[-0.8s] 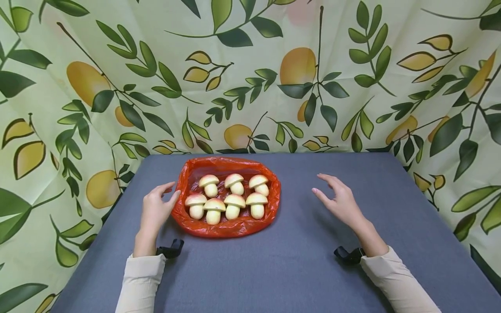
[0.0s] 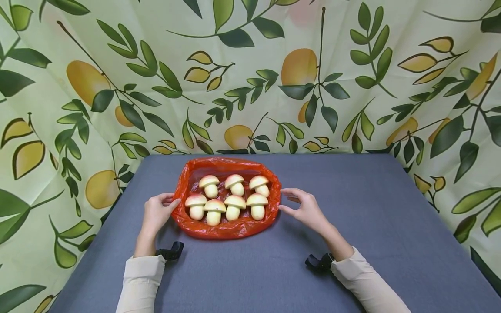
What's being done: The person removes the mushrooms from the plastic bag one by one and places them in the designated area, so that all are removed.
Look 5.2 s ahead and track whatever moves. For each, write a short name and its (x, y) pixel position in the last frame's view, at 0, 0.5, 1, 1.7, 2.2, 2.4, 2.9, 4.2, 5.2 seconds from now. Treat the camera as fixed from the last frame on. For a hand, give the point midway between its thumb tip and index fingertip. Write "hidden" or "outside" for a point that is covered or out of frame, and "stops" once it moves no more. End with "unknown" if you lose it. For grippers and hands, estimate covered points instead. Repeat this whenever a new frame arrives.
cream toy mushroom with reddish cap: (258, 205) (258, 205) (258, 205) (256, 207) (256, 206) (256, 204) (258, 200) (276, 189) (299, 181)
right hand: (283, 202) (266, 202) (258, 200) (254, 204) (255, 203) (254, 201) (256, 196) (276, 184) (301, 176)

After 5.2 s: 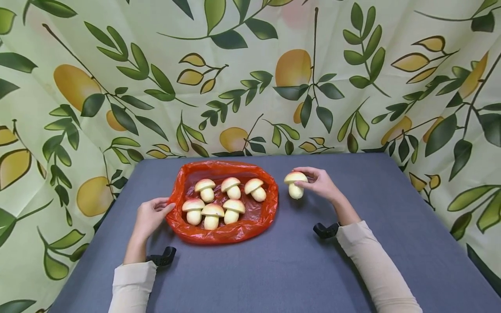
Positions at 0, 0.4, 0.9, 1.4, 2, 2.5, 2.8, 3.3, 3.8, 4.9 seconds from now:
right hand: (297, 178) (299, 176) (298, 176) (297, 177) (302, 174) (306, 169) (302, 169) (292, 176) (277, 193) (246, 208)

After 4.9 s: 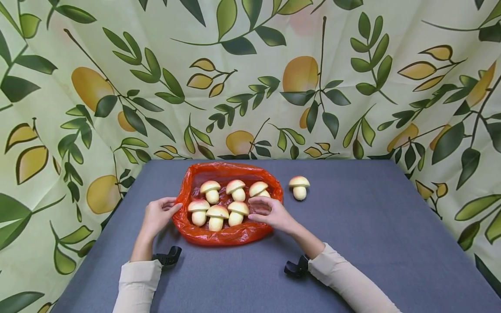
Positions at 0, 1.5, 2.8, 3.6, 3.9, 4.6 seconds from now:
cream toy mushroom with reddish cap: (237, 212) (237, 213) (240, 208) (248, 208) (254, 206) (272, 198)
right hand: (251, 210) (239, 210) (244, 202) (250, 203) (257, 201) (275, 194)

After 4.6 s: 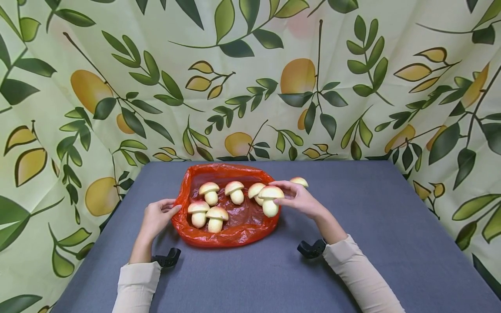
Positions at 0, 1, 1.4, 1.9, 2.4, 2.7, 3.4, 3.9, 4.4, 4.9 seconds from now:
cream toy mushroom with reddish cap: (271, 199) (297, 192) (306, 190) (313, 187) (317, 184) stops
right hand: (274, 195) (301, 187) (310, 185) (317, 182) (322, 178) stops

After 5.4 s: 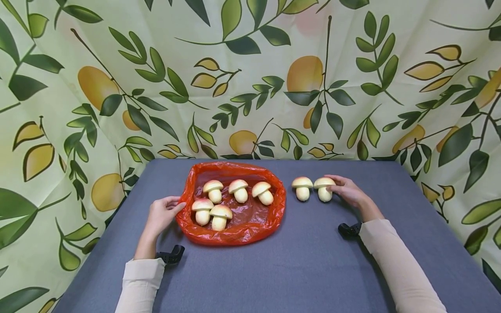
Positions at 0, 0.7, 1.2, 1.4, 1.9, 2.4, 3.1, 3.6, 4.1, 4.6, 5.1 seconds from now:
right hand: (329, 183) (336, 177) (335, 174) (332, 174) (319, 182) (305, 190) (284, 204) (268, 211) (253, 217) (243, 217) (232, 216)

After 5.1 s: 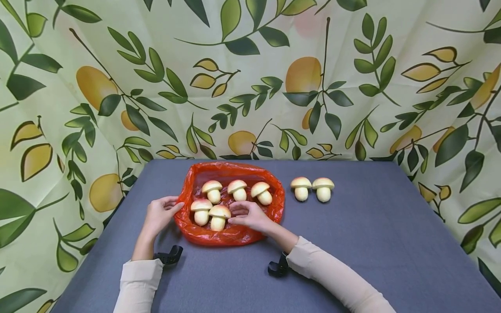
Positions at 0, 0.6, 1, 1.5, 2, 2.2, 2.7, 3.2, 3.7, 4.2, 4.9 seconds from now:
cream toy mushroom with reddish cap: (218, 217) (218, 217) (218, 217) (219, 217) (222, 214) (223, 212) (226, 211) (229, 213) (234, 215) (241, 218) (255, 212)
right hand: (231, 216) (223, 215) (221, 215) (221, 214) (226, 209) (228, 208) (230, 207) (234, 210) (239, 211) (245, 213) (260, 207)

